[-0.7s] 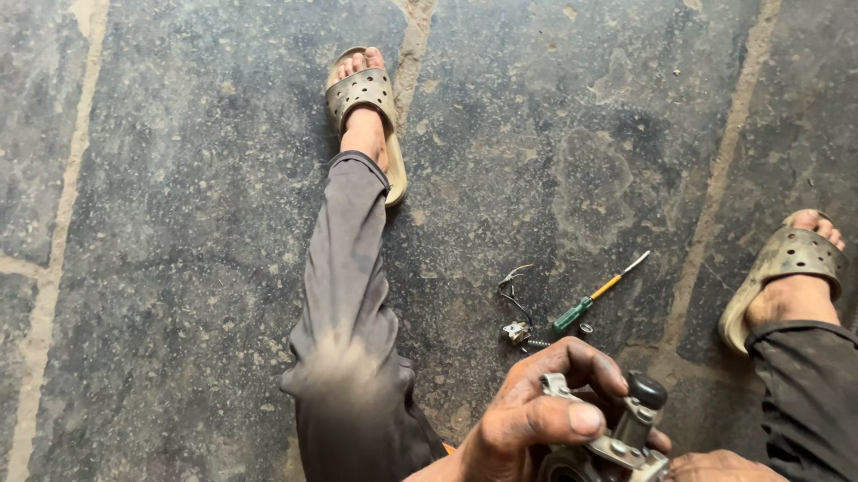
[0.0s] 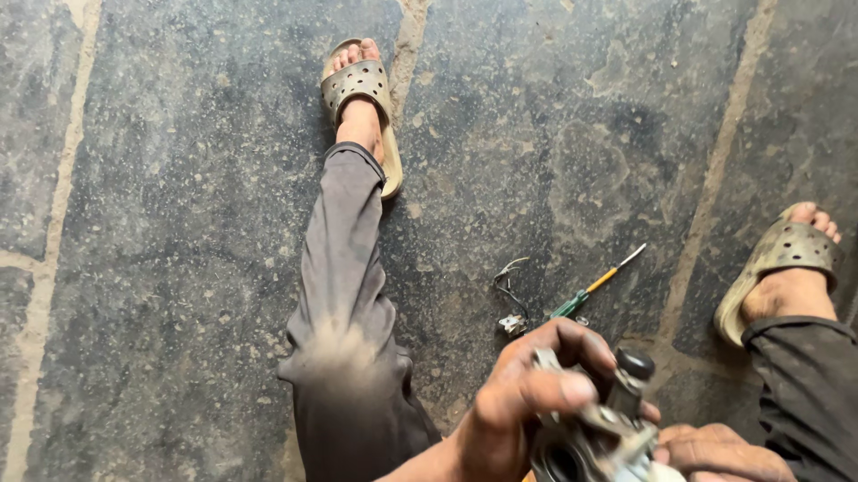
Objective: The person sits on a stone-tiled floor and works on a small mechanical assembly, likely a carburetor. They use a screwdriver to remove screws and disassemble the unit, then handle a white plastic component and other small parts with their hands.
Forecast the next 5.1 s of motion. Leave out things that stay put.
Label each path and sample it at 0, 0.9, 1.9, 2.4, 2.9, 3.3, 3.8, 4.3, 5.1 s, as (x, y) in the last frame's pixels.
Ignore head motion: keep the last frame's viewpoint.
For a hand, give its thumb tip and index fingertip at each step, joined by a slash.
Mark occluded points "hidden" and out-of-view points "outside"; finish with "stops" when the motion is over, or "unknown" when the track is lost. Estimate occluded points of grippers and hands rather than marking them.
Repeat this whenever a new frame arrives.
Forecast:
metal carburetor body: (601, 431) (573, 403) (562, 418) (560, 412) (559, 417) (566, 420) (546, 383) (547, 390) (550, 392)
white plastic float: (660, 474) (616, 433) (577, 450) (578, 441) (587, 447) (588, 451) (569, 397) (568, 394) (570, 403)
left hand: (568, 381)/(604, 359) (585, 401)/(574, 345) (535, 359)/(580, 347) (537, 344)/(569, 342) (534, 399)/(552, 353) (541, 404)/(556, 359) (536, 323)/(555, 346) (532, 334)/(563, 364) (539, 334)/(565, 361)
right hand: (713, 474)/(673, 451) outside/(652, 394) (600, 473)/(631, 421) (592, 471)/(624, 430) (606, 452)/(606, 437) (610, 446)/(601, 432) (633, 396)/(610, 373) (597, 431)/(593, 387) (602, 434)/(594, 389)

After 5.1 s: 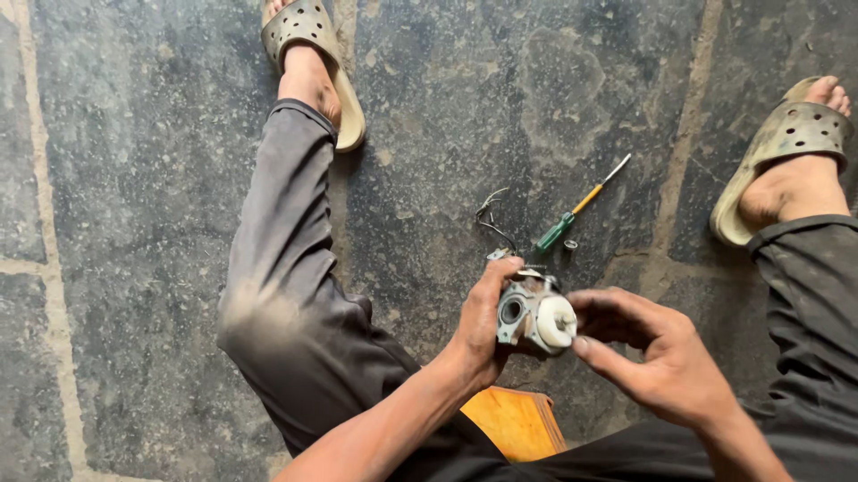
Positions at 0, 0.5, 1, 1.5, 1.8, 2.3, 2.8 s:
metal carburetor body: (530, 312) (521, 351) (516, 351) (494, 315) (475, 281) (433, 246) (448, 280)
white plastic float: (555, 321) (546, 367) (540, 370) (520, 327) (503, 309) (472, 230) (472, 230)
left hand: (512, 257)/(543, 281) (514, 291)/(538, 320) (510, 298)/(527, 319) (482, 272)/(494, 292) (488, 273)/(467, 272) (459, 246)/(435, 239) (428, 250)/(445, 248)
right hand: (583, 345)/(573, 303) (577, 366)/(567, 369) (564, 348)/(562, 357) (555, 237)/(552, 247) (537, 246)/(535, 241) (520, 271)/(526, 266) (567, 256)/(549, 230)

